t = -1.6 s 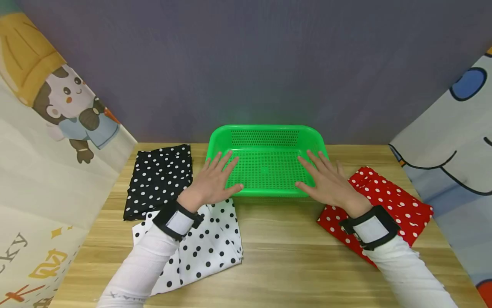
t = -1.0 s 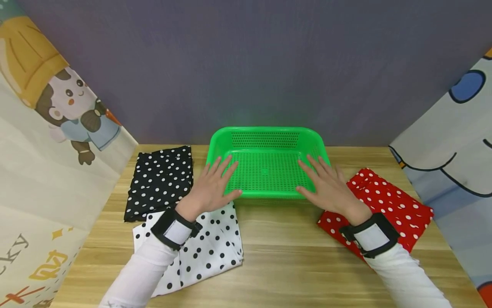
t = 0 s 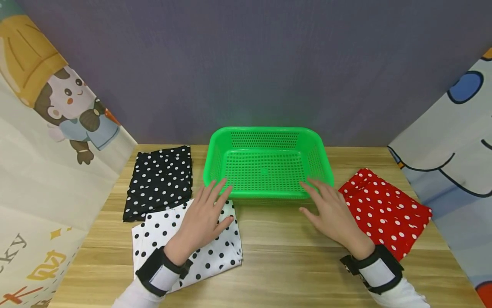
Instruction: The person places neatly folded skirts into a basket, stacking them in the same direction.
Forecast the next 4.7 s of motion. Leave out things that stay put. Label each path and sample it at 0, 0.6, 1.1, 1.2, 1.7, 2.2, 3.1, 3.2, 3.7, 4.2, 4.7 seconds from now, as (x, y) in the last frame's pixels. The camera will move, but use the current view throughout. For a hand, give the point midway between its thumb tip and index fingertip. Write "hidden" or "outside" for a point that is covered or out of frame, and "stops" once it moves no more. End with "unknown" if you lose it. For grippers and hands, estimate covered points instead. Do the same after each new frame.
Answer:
white skirt with black polka dots: (188, 246) (188, 246) (188, 246) (188, 246) (188, 246) (188, 246) (188, 248) (189, 248) (198, 249) (215, 250) (232, 248)
left hand: (233, 203) (223, 217) (213, 229) (210, 231) (184, 238) (162, 242) (155, 248) (156, 249) (165, 252) (180, 254) (197, 251)
right hand: (304, 198) (299, 211) (280, 217) (276, 219) (251, 231) (234, 243) (236, 251) (237, 251) (246, 252) (262, 250) (279, 249)

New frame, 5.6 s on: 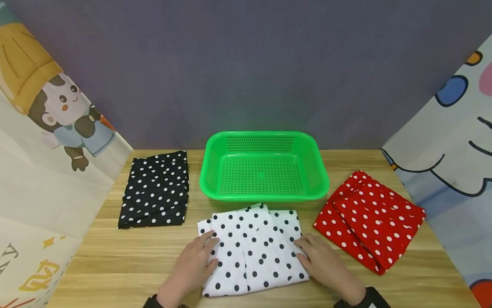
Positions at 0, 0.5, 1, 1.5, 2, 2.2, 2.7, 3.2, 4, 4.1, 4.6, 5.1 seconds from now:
white skirt with black polka dots: (253, 251) (264, 250) (266, 249) (266, 249) (266, 249) (266, 248) (266, 248) (265, 249) (266, 252) (266, 251) (267, 236) (266, 218)
left hand: (219, 252) (230, 248) (233, 245) (226, 238) (224, 241) (223, 239) (223, 240) (225, 243) (224, 246) (223, 246) (223, 233) (224, 215)
right hand: (298, 253) (308, 251) (310, 249) (314, 241) (311, 244) (311, 244) (309, 242) (306, 242) (313, 258) (314, 258) (315, 242) (313, 222)

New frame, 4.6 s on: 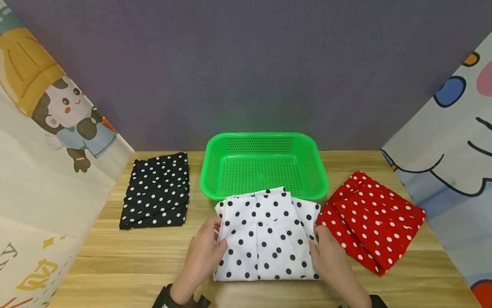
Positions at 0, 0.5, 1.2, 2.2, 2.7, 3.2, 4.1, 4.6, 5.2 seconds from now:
white skirt with black polka dots: (267, 236) (266, 218) (266, 196) (266, 170) (265, 161) (263, 161) (263, 164) (264, 168) (263, 172)
left hand: (223, 234) (224, 216) (226, 192) (227, 164) (228, 154) (229, 154) (232, 158) stops
right hand: (315, 242) (312, 223) (311, 198) (308, 167) (307, 157) (303, 155) (300, 164) (297, 166) (295, 169)

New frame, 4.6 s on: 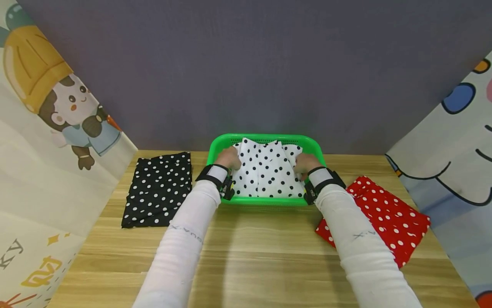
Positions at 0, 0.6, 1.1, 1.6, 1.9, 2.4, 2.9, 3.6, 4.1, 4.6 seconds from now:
left hand: (237, 162) (239, 160) (242, 166) (243, 166) (239, 168) (237, 168) (233, 183) (224, 208) (232, 222) (240, 227)
right hand: (301, 170) (299, 172) (295, 172) (292, 174) (295, 168) (300, 169) (307, 183) (330, 213) (355, 230) (357, 241)

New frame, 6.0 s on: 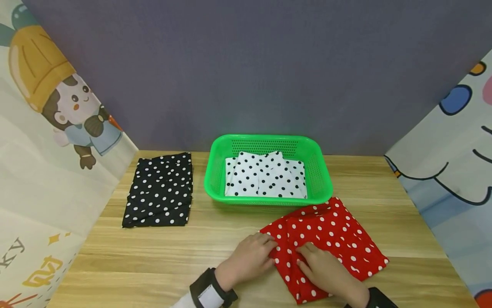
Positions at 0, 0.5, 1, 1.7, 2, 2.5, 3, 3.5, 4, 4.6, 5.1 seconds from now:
red skirt with white polka dots: (324, 249) (306, 253) (293, 254) (274, 252) (268, 251) stops
left hand: (277, 254) (270, 257) (258, 258) (238, 247) (232, 243) (224, 235) (224, 234) (227, 237) (233, 238) (233, 238) (232, 244)
right hand: (299, 267) (282, 275) (294, 258) (312, 250) (305, 254) (306, 241) (308, 237) (308, 239) (306, 238) (307, 237) (311, 242)

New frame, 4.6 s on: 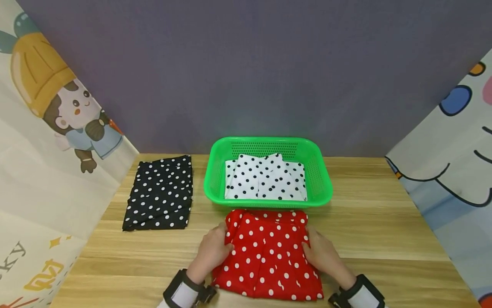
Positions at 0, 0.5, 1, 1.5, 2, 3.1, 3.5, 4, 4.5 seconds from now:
red skirt with white polka dots: (267, 255) (269, 256) (270, 246) (270, 225) (269, 207) (268, 176) (270, 169) (267, 165) (265, 169)
left hand: (233, 241) (231, 247) (230, 241) (231, 218) (231, 200) (233, 165) (235, 158) (235, 154) (235, 160)
right hand: (307, 240) (311, 245) (313, 238) (314, 216) (313, 194) (310, 163) (309, 153) (304, 149) (299, 154)

